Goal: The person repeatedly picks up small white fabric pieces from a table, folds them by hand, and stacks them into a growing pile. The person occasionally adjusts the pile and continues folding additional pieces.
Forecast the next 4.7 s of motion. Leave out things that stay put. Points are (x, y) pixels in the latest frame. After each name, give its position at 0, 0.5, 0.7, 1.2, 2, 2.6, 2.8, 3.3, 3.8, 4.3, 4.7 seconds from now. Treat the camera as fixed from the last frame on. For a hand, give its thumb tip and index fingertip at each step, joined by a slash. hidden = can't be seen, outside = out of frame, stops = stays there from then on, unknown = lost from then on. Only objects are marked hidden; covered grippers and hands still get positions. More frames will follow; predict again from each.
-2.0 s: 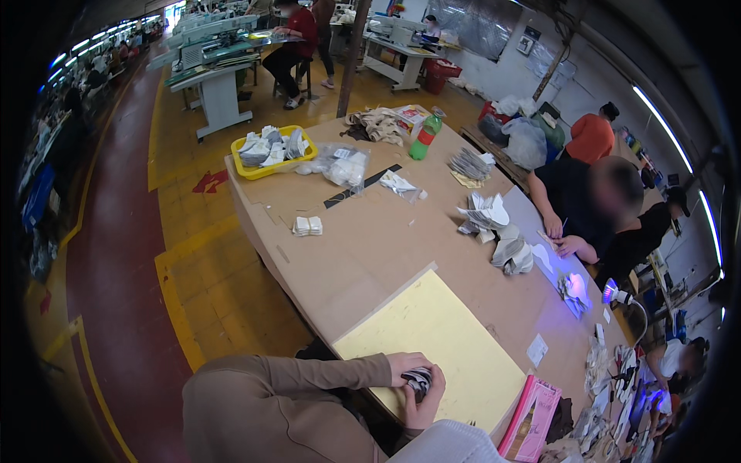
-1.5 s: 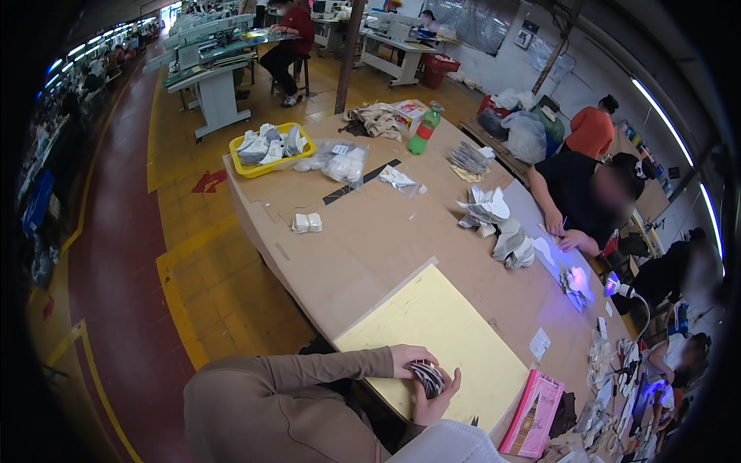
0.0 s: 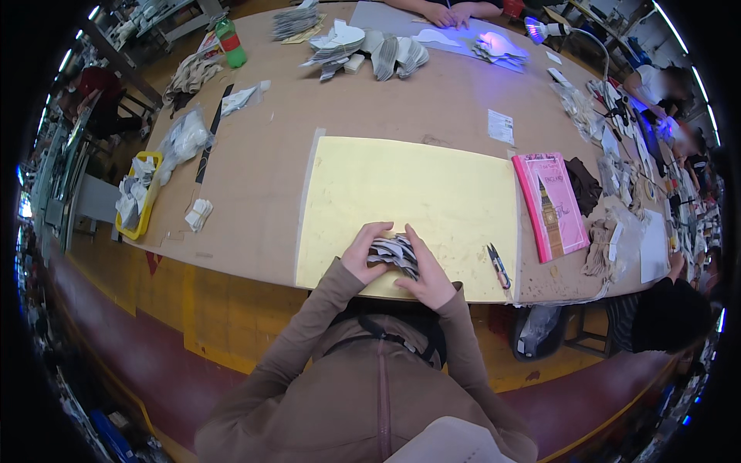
stack of grey-white fabric pieces: (394, 252) (398, 247) (399, 247) (397, 254) (405, 255) (400, 251) (403, 246) (403, 246) (404, 244) (404, 240) (398, 243)
left hand: (386, 264)/(390, 229) (372, 246)/(377, 231) (377, 243)/(381, 233) (348, 210)/(347, 204) (409, 266)/(406, 230) (405, 260)/(408, 232) (404, 258)/(408, 226) (409, 253)/(413, 227) (405, 255)/(403, 227) (397, 246)/(396, 216) (392, 253)/(398, 225)
right hand: (397, 270)/(408, 227) (397, 259)/(414, 226) (396, 258)/(412, 228) (397, 263)/(405, 239) (390, 276)/(413, 230) (388, 266)/(408, 220) (399, 261)/(416, 222) (416, 250)/(411, 240) (461, 230)/(464, 219) (421, 270)/(423, 264) (400, 253)/(414, 221)

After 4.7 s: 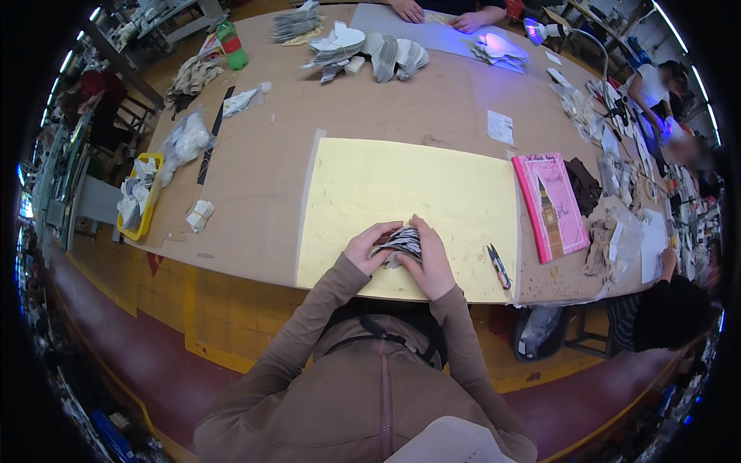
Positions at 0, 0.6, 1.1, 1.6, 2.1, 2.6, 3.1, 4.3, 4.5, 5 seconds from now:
stack of grey-white fabric pieces: (399, 244) (394, 253) (422, 238) (407, 240) (395, 254) (396, 250) (400, 250) (397, 255) (396, 252) (393, 260)
left hand: (393, 254)/(399, 227) (359, 219)/(361, 212) (376, 252)/(396, 219) (413, 258)/(409, 214) (407, 263)/(401, 232) (389, 265)/(390, 230) (400, 264)/(396, 230) (407, 264)/(399, 215) (402, 266)/(397, 216) (390, 275)/(397, 223)
right hand: (401, 255)/(415, 222) (395, 265)/(401, 235) (414, 252)/(431, 223) (389, 266)/(414, 215) (379, 269)/(411, 223) (507, 237)/(513, 227) (532, 230)/(532, 229) (391, 276)/(403, 232) (400, 268)/(409, 229) (388, 275)/(393, 241)

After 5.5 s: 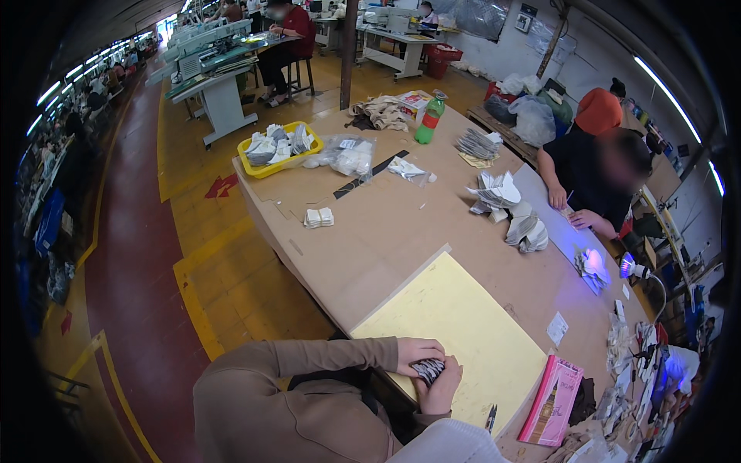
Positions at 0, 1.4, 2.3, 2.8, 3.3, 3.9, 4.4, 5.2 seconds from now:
stack of grey-white fabric pieces: (427, 369) (420, 266) (401, 264) (414, 267) (425, 276) (428, 393) (441, 285) (448, 363)
thin tan rubber band: hidden hidden hidden hidden (450, 385) (443, 372) (435, 360) (433, 357)
left hand: (418, 375)/(444, 360) (402, 265)/(430, 275) (397, 270)/(421, 273) (397, 264)/(422, 272) (405, 276)/(417, 275) (430, 382)/(435, 381) (422, 289)/(441, 303) (433, 350)/(441, 355)
right hand: (415, 376)/(447, 357) (445, 385)/(449, 379) (443, 385)/(447, 373) (444, 385)/(447, 373) (427, 385)/(455, 369) (411, 393)/(422, 379) (401, 422)/(447, 394) (468, 403)/(509, 361)

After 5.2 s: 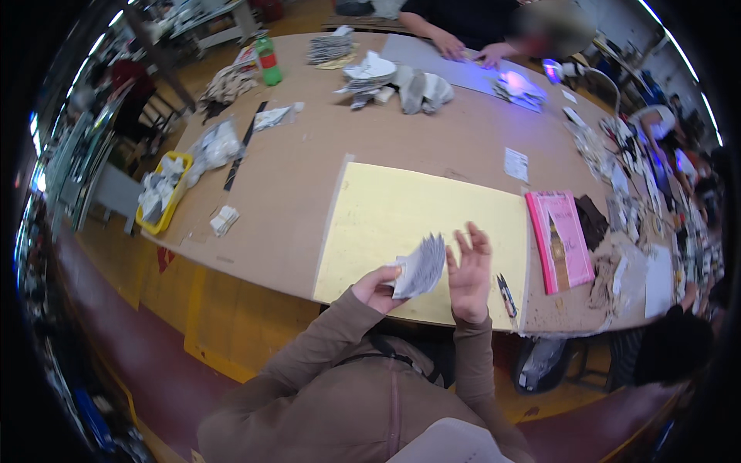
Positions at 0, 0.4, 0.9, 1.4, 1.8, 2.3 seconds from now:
stack of grey-white fabric pieces: (419, 267) (418, 237) (423, 253) (388, 253) (242, 197) (170, 198)
thin tan rubber band: (401, 271) (406, 275) (408, 258) (381, 256) hidden hidden
left hand: (393, 265)/(409, 263) (395, 242)/(410, 243) (399, 256)/(416, 251) (378, 262)/(381, 243) (236, 203)/(233, 199) (184, 190)/(171, 199)
right hand: (455, 303)/(475, 232) (414, 336)/(406, 324) (463, 278)/(457, 234) (431, 268)/(445, 247) (428, 268)/(425, 267) (438, 270)/(438, 260)

